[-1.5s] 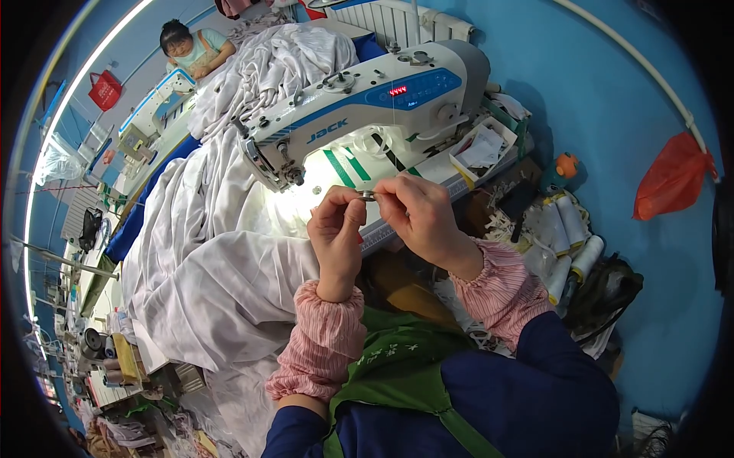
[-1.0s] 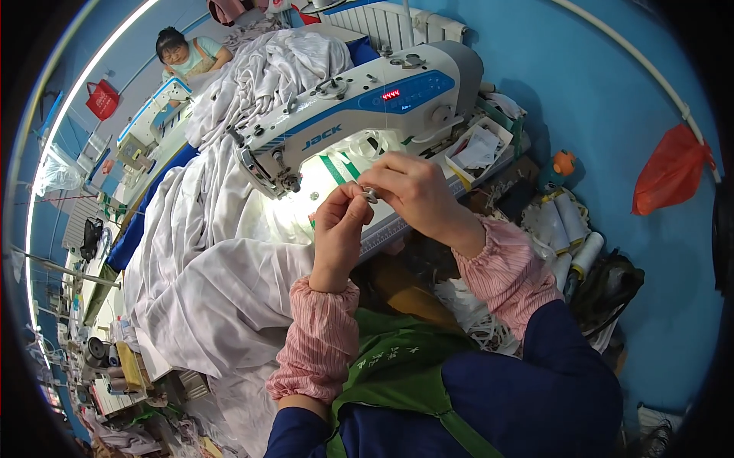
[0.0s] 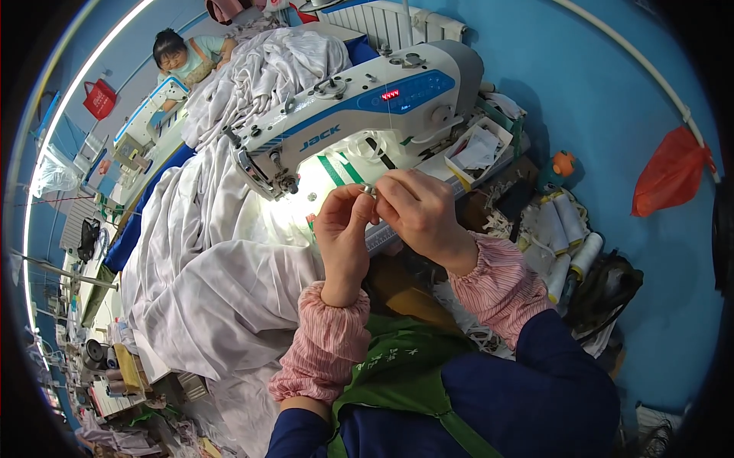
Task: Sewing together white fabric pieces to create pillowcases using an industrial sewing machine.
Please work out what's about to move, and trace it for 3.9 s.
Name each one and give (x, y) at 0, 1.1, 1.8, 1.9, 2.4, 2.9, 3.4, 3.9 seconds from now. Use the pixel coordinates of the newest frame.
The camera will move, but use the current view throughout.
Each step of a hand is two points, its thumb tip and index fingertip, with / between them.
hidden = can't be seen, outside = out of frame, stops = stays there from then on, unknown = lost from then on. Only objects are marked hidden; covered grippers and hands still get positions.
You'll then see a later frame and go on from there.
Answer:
small metal bobbin: (369, 190) (376, 180) (376, 130) (380, 131) (385, 133) (386, 130) (391, 116) (396, 74)
left hand: (368, 198)/(366, 192) (378, 188)/(369, 171) (378, 141)/(368, 128) (379, 141)/(371, 128) (392, 146)/(381, 134) (389, 147)/(377, 135) (384, 131)/(374, 116) (384, 85)/(375, 75)
right hand: (381, 198)/(383, 187) (397, 189)/(393, 180) (400, 149)/(398, 139) (401, 144)/(398, 134) (396, 130)/(395, 125) (394, 131)/(394, 129) (389, 112)/(389, 106) (394, 78)/(389, 69)

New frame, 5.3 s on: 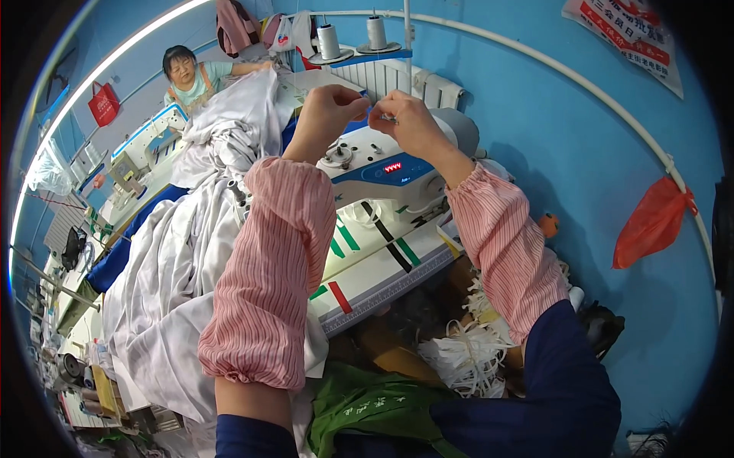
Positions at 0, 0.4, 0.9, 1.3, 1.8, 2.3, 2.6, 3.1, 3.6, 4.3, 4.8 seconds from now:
small metal bobbin: (384, 116) (387, 120) (359, 136) (337, 150) stops
large white fabric piece: (170, 303) (170, 303) (170, 303) (170, 303) (170, 303) (170, 303) (205, 308) (212, 298) (212, 291) (213, 290) (225, 320)
left hand: (368, 107)/(362, 106) (358, 110)/(352, 110) (357, 111)/(364, 116) (301, 122)/(302, 116) (273, 154)/(278, 142) (244, 275)/(242, 255) (285, 300)/(285, 291) (301, 307)/(298, 287) (299, 293)/(293, 277) (278, 289)/(277, 279) (198, 322)/(184, 310)
right hand: (377, 119)/(374, 116) (370, 124)/(370, 119) (363, 121)/(353, 110) (340, 150)/(334, 140) (346, 138)/(360, 133) (382, 146)/(362, 146) (336, 315)/(322, 313) (320, 314)/(311, 308) (314, 301)/(307, 295) (334, 334)/(330, 325) (331, 413)/(322, 395)

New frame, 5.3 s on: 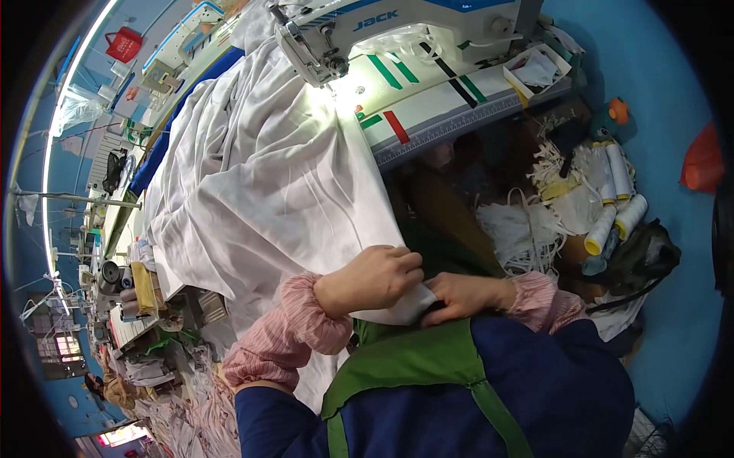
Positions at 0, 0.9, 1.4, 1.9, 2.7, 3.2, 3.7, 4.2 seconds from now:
large white fabric piece: (270, 189) (254, 141) (264, 129) (285, 137) (267, 187) (246, 219) (224, 266) (215, 265)
left hand: (403, 280)/(417, 270) (336, 127)/(331, 112) (316, 107)/(316, 96) (303, 81)/(303, 72) (354, 223)/(345, 220) (295, 340)/(292, 331) (233, 344)/(237, 349) (251, 348)/(251, 353)
right hand: (424, 317)/(415, 305) (403, 204)/(389, 196) (378, 156)/(363, 150) (356, 119)/(348, 117) (416, 245)/(407, 237) (394, 292)/(383, 284) (284, 281)/(274, 275) (274, 294)/(271, 290)

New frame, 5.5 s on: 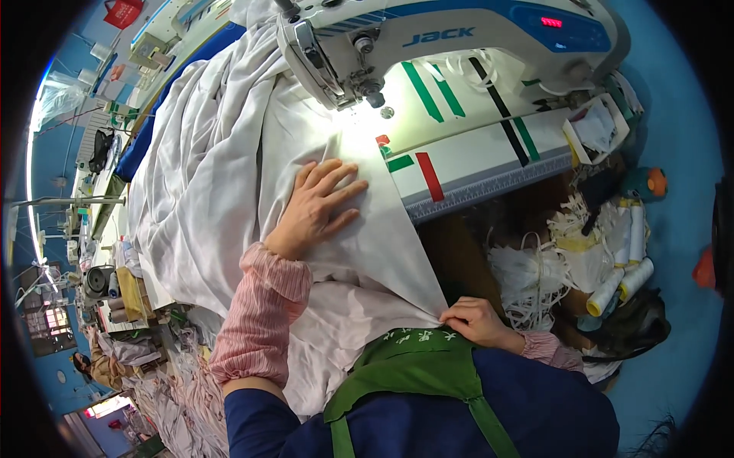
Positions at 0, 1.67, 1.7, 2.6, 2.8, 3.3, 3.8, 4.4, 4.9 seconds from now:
large white fabric piece: (252, 189) (281, 154) (281, 153) (269, 199) (270, 216) (279, 249) (300, 267) (308, 263) (311, 266)
left hand: (353, 213)/(363, 183) (283, 67)/(287, 48) (280, 65)/(284, 46) (250, 205)/(240, 181) (218, 228)/(207, 212) (384, 320)/(389, 303) (409, 357)/(418, 347) (395, 365)/(410, 358) (403, 367)/(419, 360)
right hand: (447, 323)/(443, 320) (375, 166)/(372, 159) (375, 161)/(371, 155) (363, 303)/(361, 288) (391, 327)/(386, 324) (396, 332)/(387, 324) (407, 336)/(397, 335) (410, 349)/(398, 346) (416, 368)/(408, 372)

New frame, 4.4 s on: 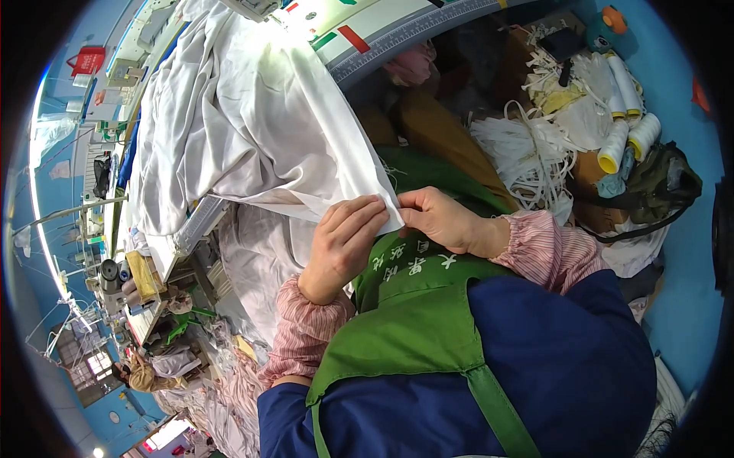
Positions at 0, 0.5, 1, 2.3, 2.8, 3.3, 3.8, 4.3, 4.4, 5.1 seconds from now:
large white fabric piece: (252, 126) (252, 123) (240, 128) (215, 88) (209, 75) (183, 69) (202, 87) (200, 90) (203, 90) (211, 80)
left hand: (372, 232)/(383, 213) (383, 233)/(393, 211) (396, 243)/(408, 233) (292, 65)/(288, 45) (269, 54)/(269, 37) (249, 32)/(247, 24) (220, 160)/(220, 147) (317, 85)/(309, 68) (323, 81)/(314, 67) (313, 78)/(312, 70)
right hand: (390, 216)/(378, 219) (398, 231)/(392, 241) (399, 199)/(383, 191) (389, 135)/(375, 125) (352, 89)/(338, 82) (319, 59)/(311, 53) (325, 62)/(317, 57) (337, 68)/(329, 64) (339, 69)/(331, 63) (342, 71)/(329, 56)

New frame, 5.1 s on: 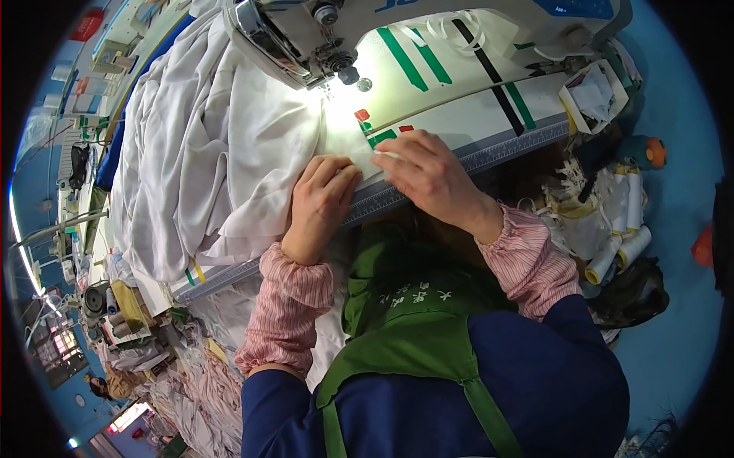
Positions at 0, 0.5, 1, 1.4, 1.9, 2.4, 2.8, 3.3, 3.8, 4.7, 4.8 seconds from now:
large white fabric piece: (224, 155) (209, 152) (188, 146) (185, 140) (155, 145) (209, 105) (186, 140) (156, 143) (159, 160) (179, 161) (181, 159)
left hand: (355, 178)/(357, 170) (347, 176)/(355, 164) (325, 117)/(325, 107) (322, 112)/(321, 103) (262, 49)/(259, 51) (161, 40)/(158, 35) (132, 150)/(128, 140) (217, 21)/(216, 23) (47, 179)/(48, 172) (324, 131)/(327, 112) (319, 130)/(324, 108)
right hand: (392, 181)/(383, 163) (382, 178)/(370, 162) (353, 124)/(348, 113) (350, 128)/(348, 108) (362, 126)/(365, 109) (364, 126)/(366, 107) (361, 127)/(358, 110) (364, 127)/(360, 113) (364, 123)/(359, 112) (353, 123)/(348, 105) (353, 124)/(348, 104)

